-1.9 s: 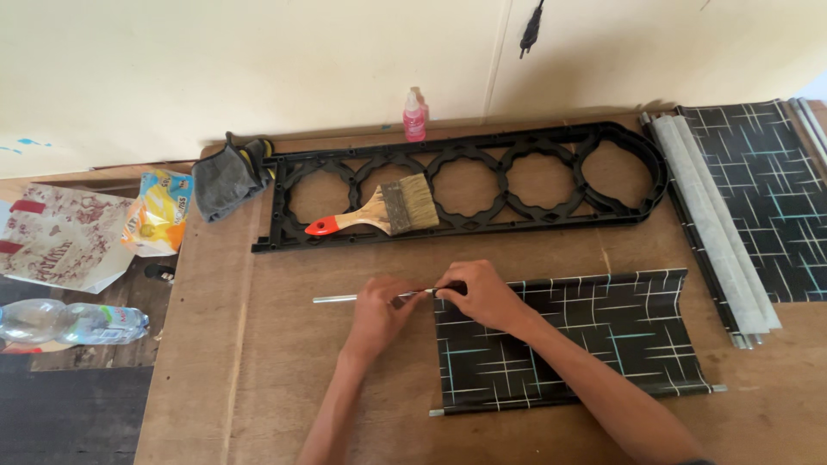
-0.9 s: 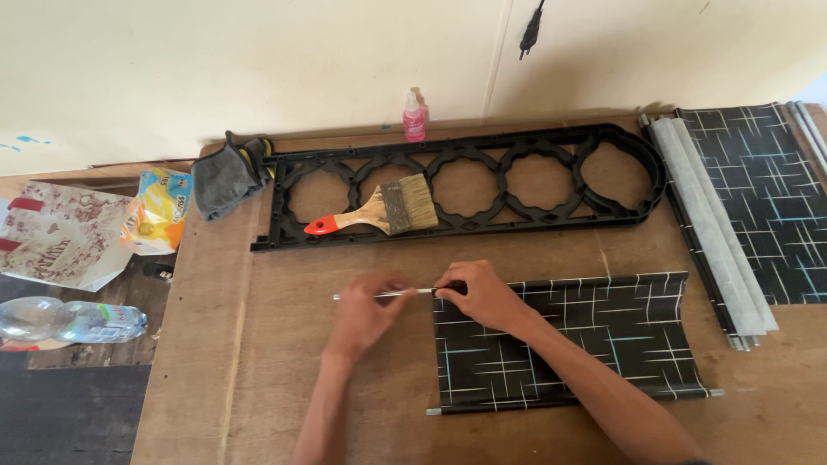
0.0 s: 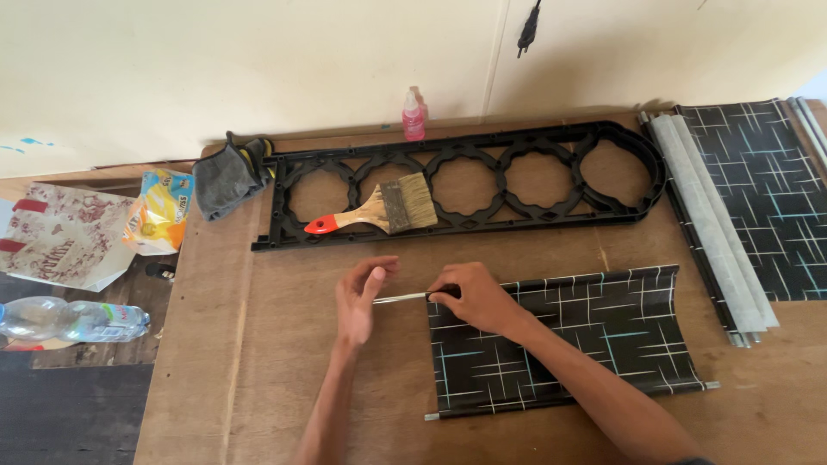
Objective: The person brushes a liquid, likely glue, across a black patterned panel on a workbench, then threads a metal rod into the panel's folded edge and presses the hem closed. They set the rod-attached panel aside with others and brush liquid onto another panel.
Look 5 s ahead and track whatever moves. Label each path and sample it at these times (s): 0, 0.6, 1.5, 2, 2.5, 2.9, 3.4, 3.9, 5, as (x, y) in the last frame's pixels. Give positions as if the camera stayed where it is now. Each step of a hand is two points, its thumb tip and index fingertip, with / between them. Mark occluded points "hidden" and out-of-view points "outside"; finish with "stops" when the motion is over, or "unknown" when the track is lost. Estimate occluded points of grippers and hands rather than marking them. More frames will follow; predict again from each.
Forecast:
black patterned fabric panel: (563, 341) (552, 346) (546, 349) (543, 348) (543, 342) (544, 343) (526, 336) stops
thin metal rod: (401, 297) (406, 304) (416, 310) (416, 309) (408, 293) (412, 289) (397, 283) hidden hidden
left hand: (381, 268)/(392, 261) (404, 277)/(413, 265) (418, 283)/(428, 269) (418, 283)/(430, 270) (402, 281)/(407, 270) (410, 291)/(414, 285) (401, 285)/(402, 276) (450, 300)/(450, 293) (452, 307)/(456, 296)
right hand: (432, 300)/(431, 293) (420, 307)/(424, 299) (413, 312)/(410, 303) (412, 312)/(410, 303) (417, 299)/(419, 288) (419, 295)/(422, 279) (493, 284)/(488, 271) (496, 302)/(492, 290) (502, 308)/(501, 294)

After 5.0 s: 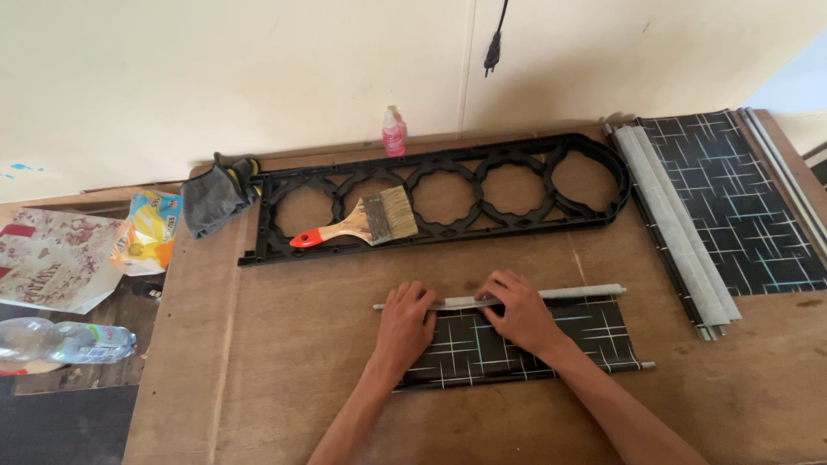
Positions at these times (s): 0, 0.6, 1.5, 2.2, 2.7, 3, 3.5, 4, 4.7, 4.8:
black patterned fabric panel: (501, 340) (501, 338) (500, 337) (495, 333) (492, 324) (492, 324) (492, 322) (494, 317) (494, 316) (495, 310)
left hand: (433, 312)/(437, 302) (440, 317)/(437, 304) (447, 324)/(441, 308) (450, 331)/(445, 320) (451, 328)/(448, 316) (451, 329)/(449, 319) (461, 345)/(452, 319) (459, 325)/(449, 316) (451, 323)/(442, 311) (451, 316)/(447, 298)
right hand: (482, 312)/(480, 299) (488, 314)/(484, 299) (486, 325)/(484, 311) (487, 329)/(481, 306) (484, 326)/(484, 315) (486, 326)/(486, 316) (485, 326)/(485, 314) (480, 333)/(478, 314) (485, 326)/(490, 315) (488, 320)/(493, 309)

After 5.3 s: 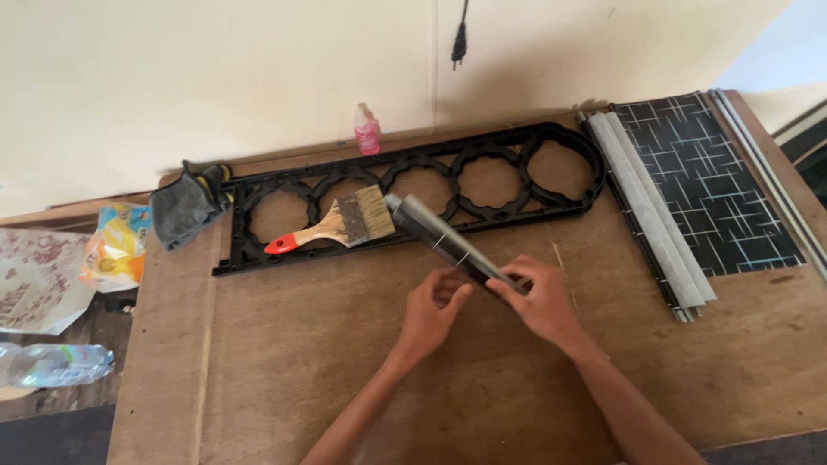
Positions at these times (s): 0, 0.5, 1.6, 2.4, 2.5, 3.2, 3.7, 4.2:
black patterned fabric panel: (476, 262) (651, 173) (653, 190) (621, 210) stops
black patterned fabric panel: (691, 183) (691, 183) (691, 183) (680, 185) (679, 183) (692, 155) (708, 128) (579, 184)
left hand: (468, 290)/(459, 273) (541, 296)/(536, 276) (564, 297)/(562, 276) (573, 289)/(572, 277) (572, 290)/(572, 277) (575, 290)/(574, 276) (574, 291)/(574, 276) (494, 245)/(486, 224)
right hand: (488, 284)/(494, 274) (640, 198)/(660, 194) (635, 179)/(652, 176) (746, 213)/(777, 191) (750, 211)/(767, 193) (775, 188)/(784, 177) (810, 169)/(816, 159) (703, 206)/(710, 194)

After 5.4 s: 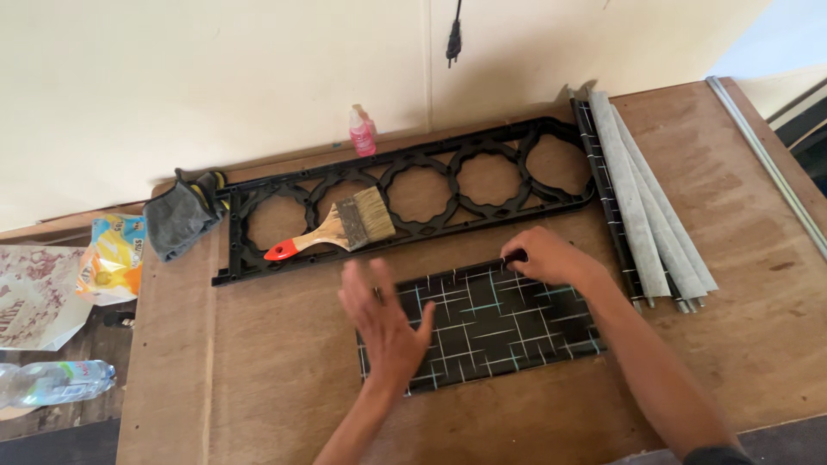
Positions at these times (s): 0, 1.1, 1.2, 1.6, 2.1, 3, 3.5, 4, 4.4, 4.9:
black patterned fabric panel: (478, 323) (466, 323) (466, 323) (466, 323) (466, 323) (466, 323) (466, 323) (466, 323) (485, 305) (474, 322)
paintbrush with red-tipped wooden handle: (336, 226) (336, 226) (336, 226) (332, 231) (334, 231) (380, 251) (443, 277) (422, 292) (407, 289) (396, 293)
left hand: (433, 301)/(375, 264) (372, 264)/(324, 212) (365, 259)/(324, 212) (362, 260)/(323, 210) (359, 250)/(319, 208) (408, 285)/(375, 220) (460, 318)/(443, 258) (443, 284)/(439, 281) (426, 281)/(422, 271) (413, 284)/(407, 272)
right hand: (511, 267)/(503, 258) (459, 317)/(453, 288) (459, 317)/(453, 288) (458, 318)/(453, 288) (459, 317)/(453, 287) (464, 291)/(473, 246) (481, 277)/(479, 265) (466, 297)/(466, 263) (474, 301)/(468, 259) (467, 310)/(469, 257)

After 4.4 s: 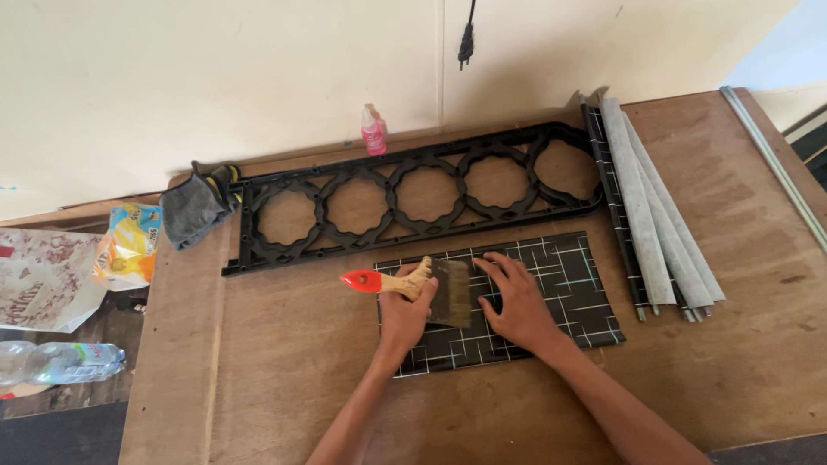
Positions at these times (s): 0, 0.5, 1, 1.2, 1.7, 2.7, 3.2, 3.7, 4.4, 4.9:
black patterned fabric panel: (494, 305) (481, 322) stops
paintbrush with red-tipped wooden handle: (415, 287) (404, 290) (390, 287) (406, 289) (382, 286) (398, 284) (399, 285) (370, 277) (369, 277) (383, 279)
left hand: (435, 279)/(431, 269) (421, 282)/(416, 270) (412, 276)/(404, 262) (425, 282)/(421, 272) (403, 275)/(392, 260) (422, 286)/(411, 286) (425, 287)/(414, 286) (394, 275)/(381, 285) (393, 275)/(380, 283) (408, 280)/(399, 287)

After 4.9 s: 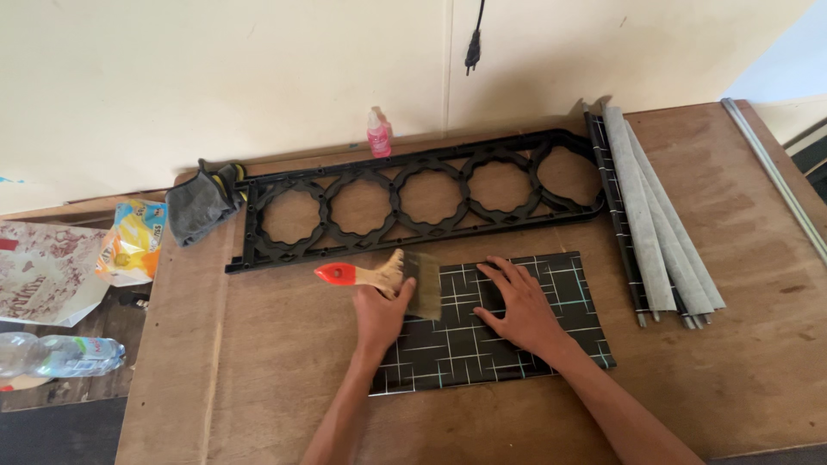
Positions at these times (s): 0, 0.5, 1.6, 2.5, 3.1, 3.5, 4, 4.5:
left hand: (412, 280)/(403, 287) (417, 281)/(404, 280) (410, 278)/(390, 259) (420, 281)/(400, 264) (417, 281)/(396, 271) (423, 285)/(405, 263) (415, 281)/(396, 261) (406, 278)/(389, 255)

